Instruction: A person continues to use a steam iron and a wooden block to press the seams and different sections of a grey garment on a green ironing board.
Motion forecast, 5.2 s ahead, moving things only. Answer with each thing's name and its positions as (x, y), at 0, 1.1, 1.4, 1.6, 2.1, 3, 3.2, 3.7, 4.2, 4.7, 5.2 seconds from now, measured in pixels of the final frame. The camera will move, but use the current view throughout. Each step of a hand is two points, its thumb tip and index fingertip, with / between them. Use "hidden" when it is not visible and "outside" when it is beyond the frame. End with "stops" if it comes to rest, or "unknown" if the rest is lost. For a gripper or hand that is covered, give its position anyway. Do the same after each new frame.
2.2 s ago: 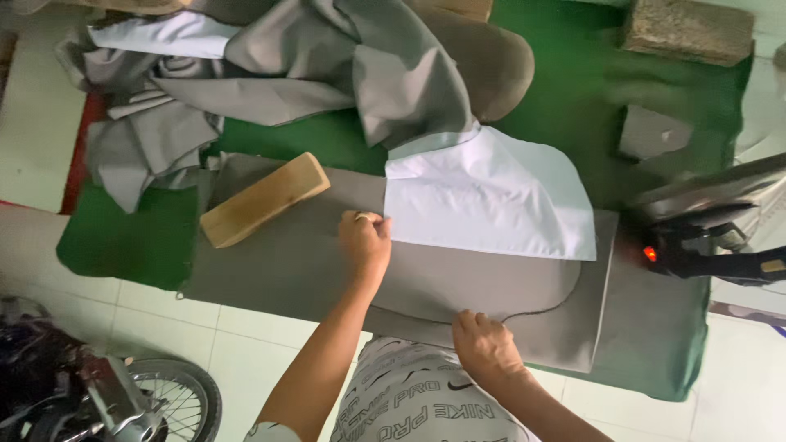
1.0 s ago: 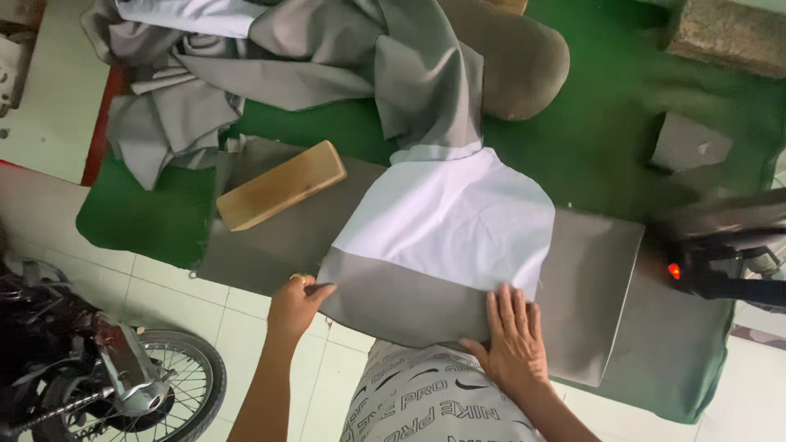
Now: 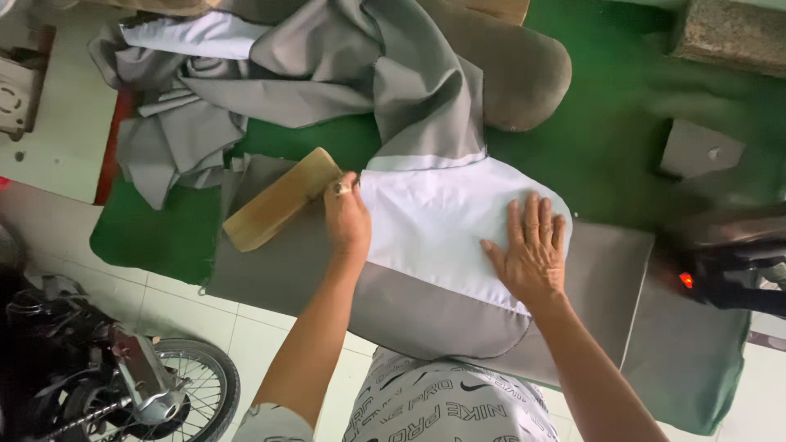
black steam iron: (739, 264) (754, 275) (677, 338) (527, 349) (470, 318) (514, 304) (486, 301) (494, 324) (485, 340) (452, 322) (435, 313)
left hand: (355, 192)/(356, 182) (529, 392)/(527, 345) (504, 393)/(499, 377) (409, 311)/(391, 284) (414, 285)/(388, 245) (414, 284)/(389, 247) (437, 337)/(427, 313) (445, 365)/(434, 362) (424, 305)/(401, 270) (394, 286)/(367, 258) (396, 268)/(379, 239)
right hand: (485, 250)/(514, 207) (754, 278)/(764, 286) (665, 303)/(681, 349) (507, 314)/(534, 325) (460, 292)/(491, 301) (492, 331)/(521, 316) (456, 331)/(484, 310) (464, 346)/(485, 324) (471, 345)/(497, 318) (438, 326)/(466, 306) (410, 308)/(447, 290)

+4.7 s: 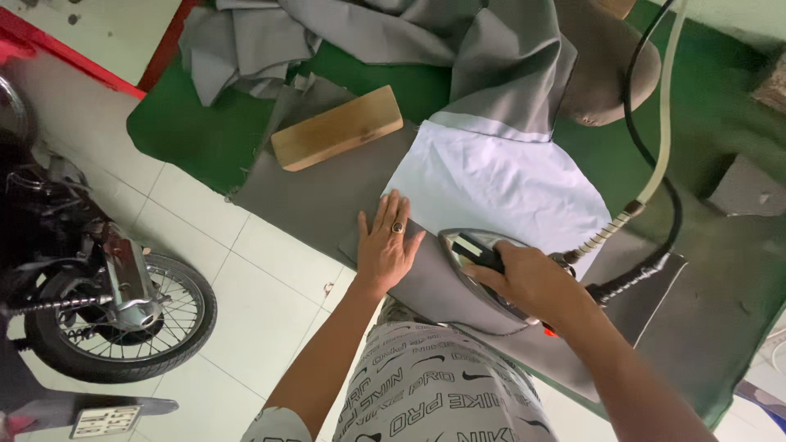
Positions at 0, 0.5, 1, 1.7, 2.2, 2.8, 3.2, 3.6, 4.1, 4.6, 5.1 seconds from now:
black steam iron: (497, 270) (484, 256) (528, 269) (566, 282) (574, 286) (549, 279) (528, 280) (509, 262) (538, 273) (559, 281) (598, 329)
wooden pressing block: (336, 128) (336, 128) (336, 128) (336, 128) (336, 128) (336, 128) (336, 128) (336, 128) (348, 127) (440, 231) (490, 261)
left hand: (426, 239)/(407, 205) (435, 221)/(426, 187) (463, 248)/(434, 191) (459, 246)/(433, 190) (462, 247)/(433, 190) (456, 250)/(438, 201) (425, 260)/(418, 220) (430, 255)/(419, 219) (373, 156)/(342, 114) (442, 268)/(465, 225) (493, 302)/(512, 257)
right hand: (469, 279)/(497, 271) (451, 253)/(484, 250) (517, 238)/(542, 251) (570, 250)/(588, 277) (583, 249)/(595, 279) (527, 301)/(552, 290) (493, 305)/(511, 289) (469, 274)/(500, 271) (516, 262)/(539, 270) (545, 259)/(560, 272) (594, 306)/(616, 333)

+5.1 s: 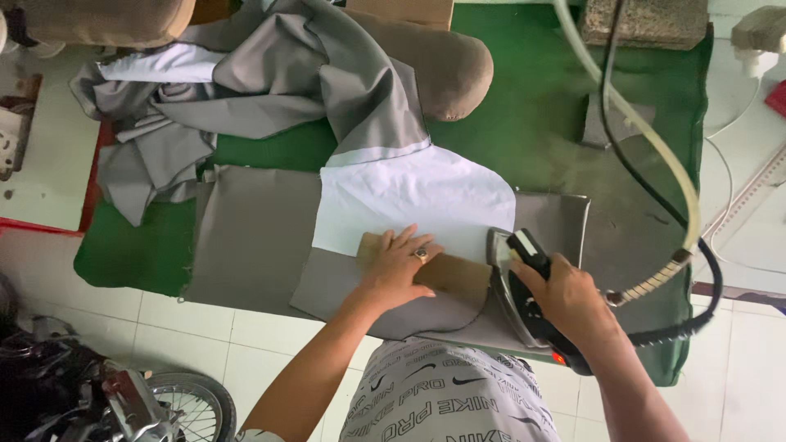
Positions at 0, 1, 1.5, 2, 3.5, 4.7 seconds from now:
black steam iron: (528, 292) (476, 314) (339, 323) (424, 312) (497, 304) (418, 263)
wooden pressing block: (425, 266) (331, 267) (307, 252) (306, 254) (344, 286) (275, 279)
left hand: (435, 304)/(438, 257) (349, 293)/(339, 249) (327, 277)/(315, 232) (326, 279)/(315, 237) (361, 317)/(359, 269) (293, 305)/(282, 260)
right hand: (513, 274)/(548, 289) (426, 331)/(461, 331) (281, 358)/(316, 335) (373, 332)/(407, 328) (472, 310)/(507, 307) (364, 287)/(398, 272)

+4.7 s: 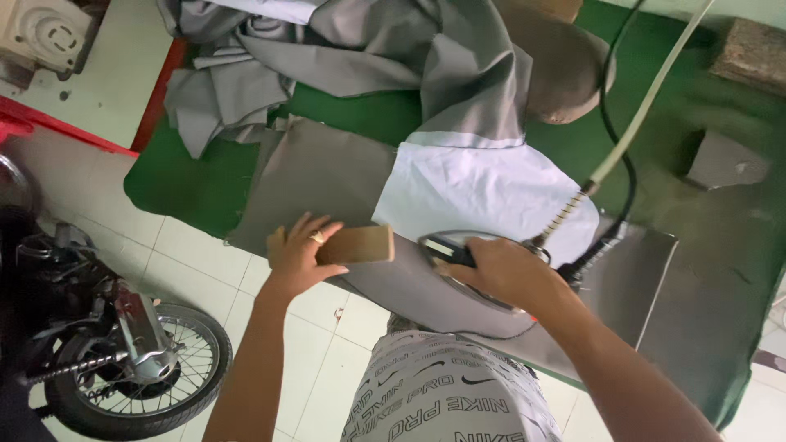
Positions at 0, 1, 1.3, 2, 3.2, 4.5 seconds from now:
black steam iron: (485, 264) (482, 265) (559, 298) (722, 238) (750, 291) (750, 291)
wooden pressing block: (333, 246) (359, 221) (442, 248) (542, 298) (409, 236) (314, 204)
left hand: (346, 275)/(342, 227) (369, 249)/(373, 202) (444, 284)/(469, 241) (538, 331)/(568, 295) (414, 269)/(429, 222) (443, 284)/(426, 239)
right hand: (442, 279)/(474, 271) (444, 262)/(478, 263) (546, 287)/(573, 296) (741, 245)/(764, 250) (721, 372)/(730, 364) (698, 420)/(714, 393)

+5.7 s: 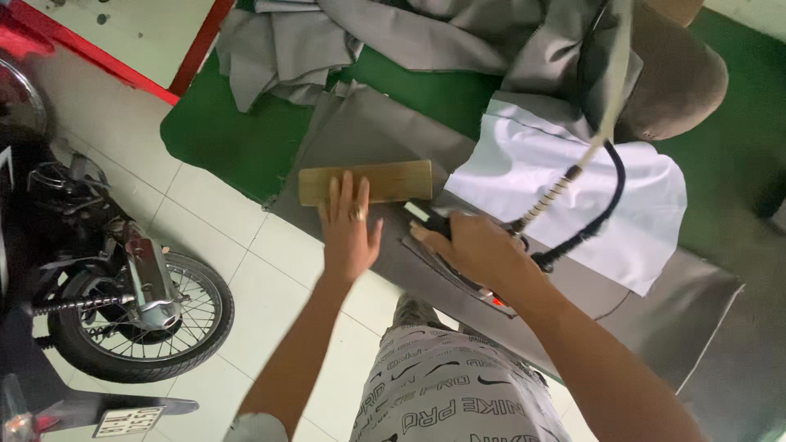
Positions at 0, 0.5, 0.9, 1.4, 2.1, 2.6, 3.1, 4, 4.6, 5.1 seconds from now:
black steam iron: (461, 252) (497, 288) (585, 346) outside outside outside stops
wooden pressing block: (366, 183) (379, 195) (450, 251) (588, 324) (364, 224) (336, 184) stops
grey garment with white lining: (555, 169) (555, 169) (555, 169) (555, 169) (555, 169) (555, 169) (562, 173) (525, 220) (499, 239) (513, 235)
left hand: (381, 224)/(366, 184) (369, 219)/(389, 179) (439, 282)/(467, 240) (565, 353)/(601, 312) (361, 255)/(365, 205) (356, 206)/(345, 169) (432, 242)/(418, 244) (378, 317)/(381, 303) (362, 324)/(362, 318) (375, 305)/(377, 298)
right hand: (420, 240)/(453, 240) (447, 311)/(476, 301) (553, 374)/(596, 376) outside outside (725, 425)/(722, 414) (602, 304)/(599, 310) (560, 388)/(574, 392) (531, 397)/(545, 404) (564, 391)/(563, 371)

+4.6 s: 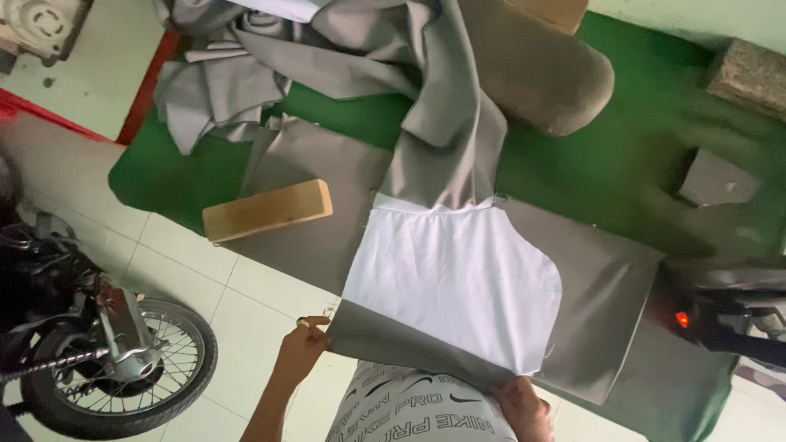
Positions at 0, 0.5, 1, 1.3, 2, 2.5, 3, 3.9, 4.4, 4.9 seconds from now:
black steam iron: (734, 307) (734, 307) (734, 307) (734, 307) (734, 307) (748, 309) (547, 347) (531, 296) (520, 378) (576, 416)
grey garment with white lining: (442, 246) (443, 241) (215, 273) (390, 229) (415, 227) stops
left hand: (323, 345)/(321, 340) (321, 325)/(323, 317) (177, 277)/(177, 265) (559, 159)/(564, 147) (501, 321)/(508, 273) (488, 386)/(498, 347) (484, 313)/(480, 269) (486, 300)/(489, 262) (504, 283)/(511, 244) (487, 324)/(476, 269)
right hand: (496, 395)/(510, 399) (515, 383)/(511, 364) outside (509, 360)/(514, 377) (534, 343)/(530, 354) (748, 336)/(770, 341) (559, 338)/(566, 338) (535, 271)/(553, 294) (533, 394)/(522, 378) (588, 408)/(593, 435)

